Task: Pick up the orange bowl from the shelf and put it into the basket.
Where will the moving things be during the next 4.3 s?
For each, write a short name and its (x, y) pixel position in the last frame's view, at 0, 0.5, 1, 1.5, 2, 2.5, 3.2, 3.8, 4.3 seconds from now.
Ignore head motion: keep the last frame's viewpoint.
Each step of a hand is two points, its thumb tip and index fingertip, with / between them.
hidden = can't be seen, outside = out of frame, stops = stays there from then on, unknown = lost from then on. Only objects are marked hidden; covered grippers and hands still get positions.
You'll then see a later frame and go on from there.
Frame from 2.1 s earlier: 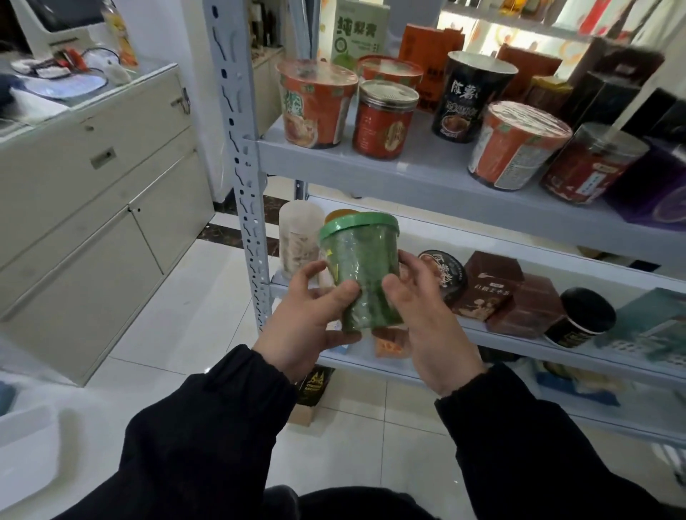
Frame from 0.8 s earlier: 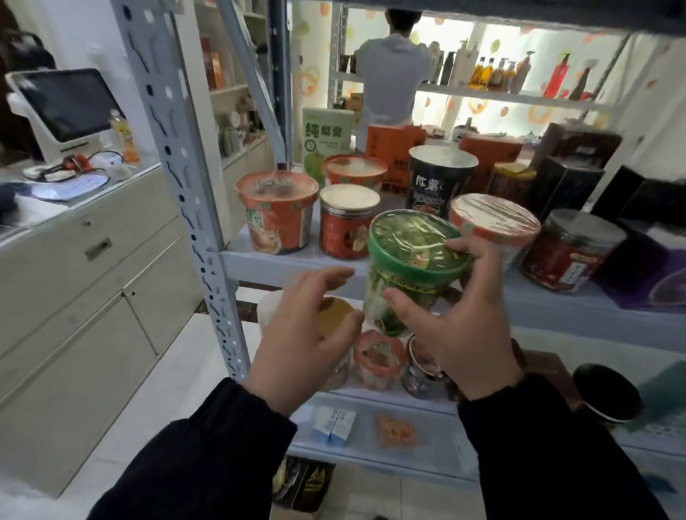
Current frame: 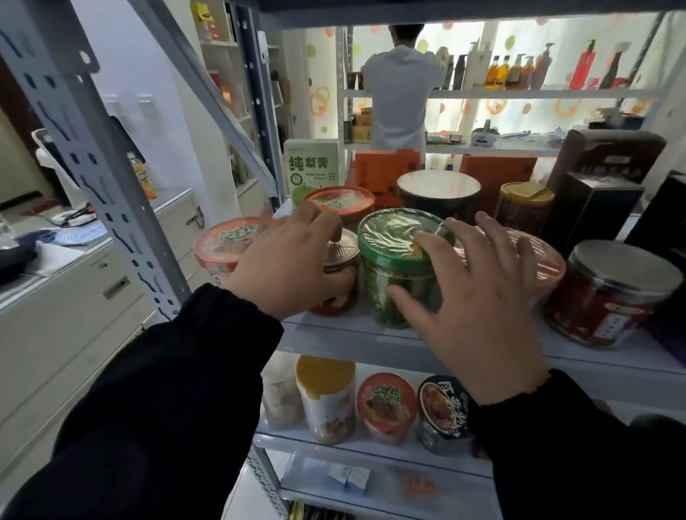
clear jar with red label: (337, 273) (293, 336) (281, 492) outside outside outside outside outside outside
left hand: (353, 270)/(333, 241) (308, 334)/(290, 280) (204, 473)/(274, 415) outside/(325, 490) outside outside outside/(288, 493) (213, 503)/(261, 491) (231, 481)/outside
right hand: (397, 286)/(427, 241) (311, 384)/(338, 301) outside/(316, 425) outside/(362, 483) outside/(446, 508) outside (338, 490)/(325, 464) (269, 519)/(285, 452) (358, 465)/(334, 414)

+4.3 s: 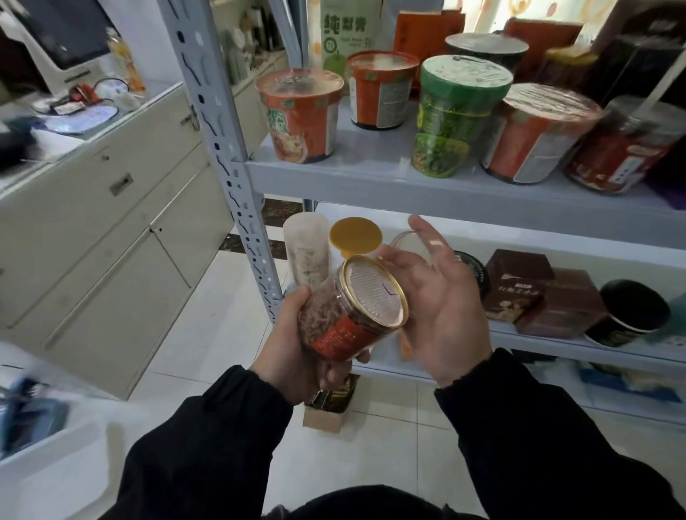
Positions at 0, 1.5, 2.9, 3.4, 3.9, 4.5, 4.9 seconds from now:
clear jar with red label: (352, 309) (366, 290) (367, 143) (367, 132) (376, 126) stops
orange noodle bowl: (301, 114) (301, 114) (301, 114) (298, 107) (289, 135) (243, 188) (222, 208)
left hand: (307, 282)/(368, 329) (358, 320)/(344, 257) (315, 150)/(289, 74) (322, 134)/(278, 80) (284, 137)/(228, 89) (186, 196)/(192, 183) (172, 223)/(172, 205)
right hand: (428, 244)/(401, 221) (398, 262)/(375, 235) (347, 144)/(382, 114) (359, 135)/(373, 102) (293, 168)/(333, 107) (277, 192)/(273, 174) (232, 203)/(248, 189)

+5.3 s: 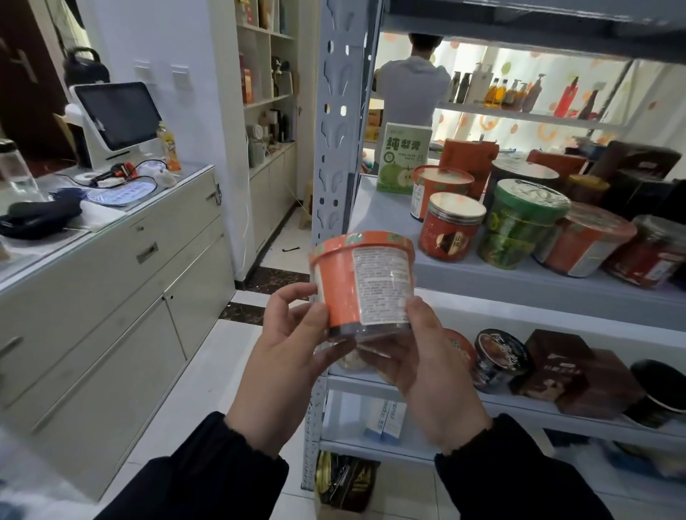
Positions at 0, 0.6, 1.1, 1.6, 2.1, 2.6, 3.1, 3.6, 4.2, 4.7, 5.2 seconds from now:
orange noodle bowl: (363, 285) (371, 293) (380, 293) (393, 278) (392, 224) (384, 210) (389, 209) stops
orange noodle bowl: (438, 189) (438, 189) (438, 189) (438, 189) (438, 189) (438, 189) (438, 189) (438, 189) (432, 183) (437, 141) (427, 168)
left hand: (323, 303)/(321, 288) (334, 306)/(332, 289) (342, 310)/(334, 285) (378, 311)/(344, 252) (416, 257)/(396, 205) (403, 230)/(381, 193) (413, 221)/(391, 199) (425, 240)/(437, 210) (466, 225)/(470, 191) (463, 222)/(466, 190) (424, 132)/(419, 143)
right hand: (405, 301)/(378, 297) (418, 301)/(406, 289) (416, 298)/(403, 274) (444, 262)/(406, 259) (434, 208)/(409, 196) (448, 232)/(445, 210) (449, 233)/(438, 216) (494, 196)/(487, 183) (436, 184)/(438, 171) (438, 134)/(448, 115) (479, 114)/(454, 106)

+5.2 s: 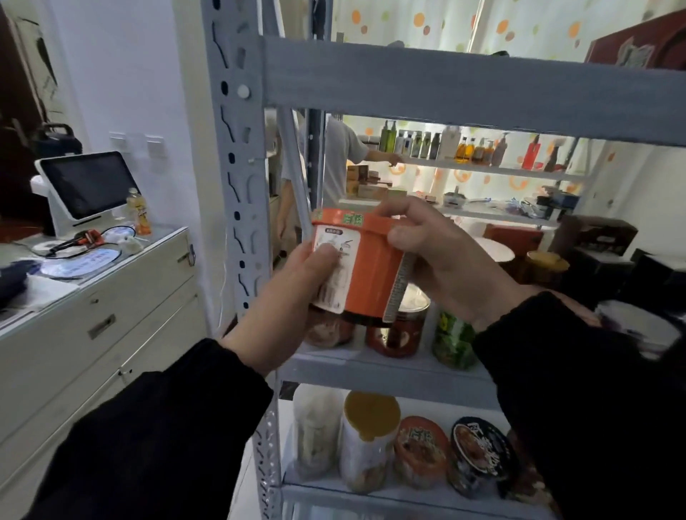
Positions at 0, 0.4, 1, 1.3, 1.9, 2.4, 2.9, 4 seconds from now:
orange noodle bowl: (361, 267) (327, 358) (312, 464) (376, 471) outside outside outside outside
left hand: (338, 246)/(346, 246) (283, 372)/(280, 333) (300, 510)/(283, 434) outside/(340, 453) outside/(429, 498) outside outside outside
right hand: (389, 235)/(372, 215) (368, 319)/(358, 297) (337, 428)/(350, 390) (411, 453)/(396, 423) outside/(506, 511) outside outside outside

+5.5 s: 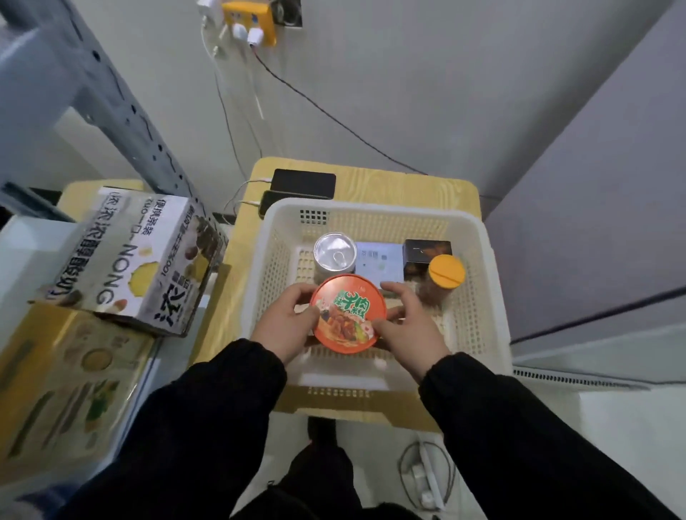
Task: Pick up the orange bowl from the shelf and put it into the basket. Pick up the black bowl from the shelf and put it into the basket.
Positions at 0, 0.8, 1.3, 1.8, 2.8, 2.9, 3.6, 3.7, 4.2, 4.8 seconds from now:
orange noodle bowl: (347, 313) (342, 308) (372, 514) hidden hidden hidden hidden hidden hidden hidden
left hand: (314, 306)/(323, 291) (323, 326)/(320, 286) outside unknown
right hand: (374, 320)/(377, 285) (367, 334)/(365, 294) outside unknown

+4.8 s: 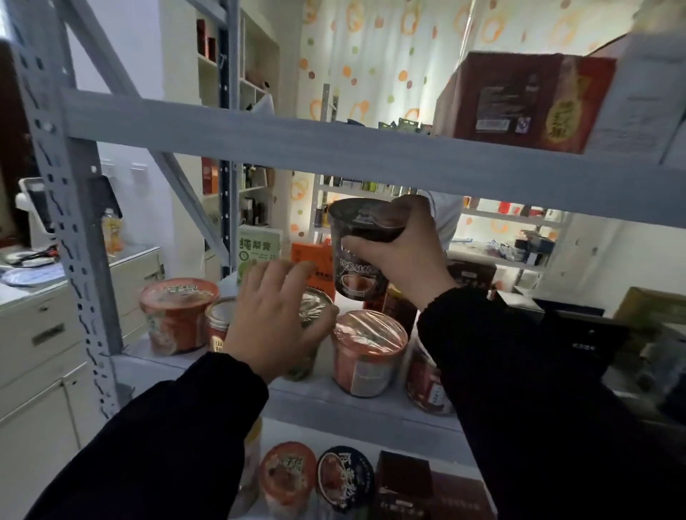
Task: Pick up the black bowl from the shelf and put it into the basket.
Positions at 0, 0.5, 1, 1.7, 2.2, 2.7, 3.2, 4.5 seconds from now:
black noodle bowl: (366, 249) (404, 409) (475, 518) outside outside outside outside (423, 412)
left hand: (335, 306)/(310, 275) (429, 429)/(400, 384) outside outside outside outside outside outside/(437, 414)
right hand: (343, 239)/(388, 205) (465, 384)/(452, 359) outside/(525, 495) outside outside/(475, 516) outside outside (436, 507)/(488, 380)

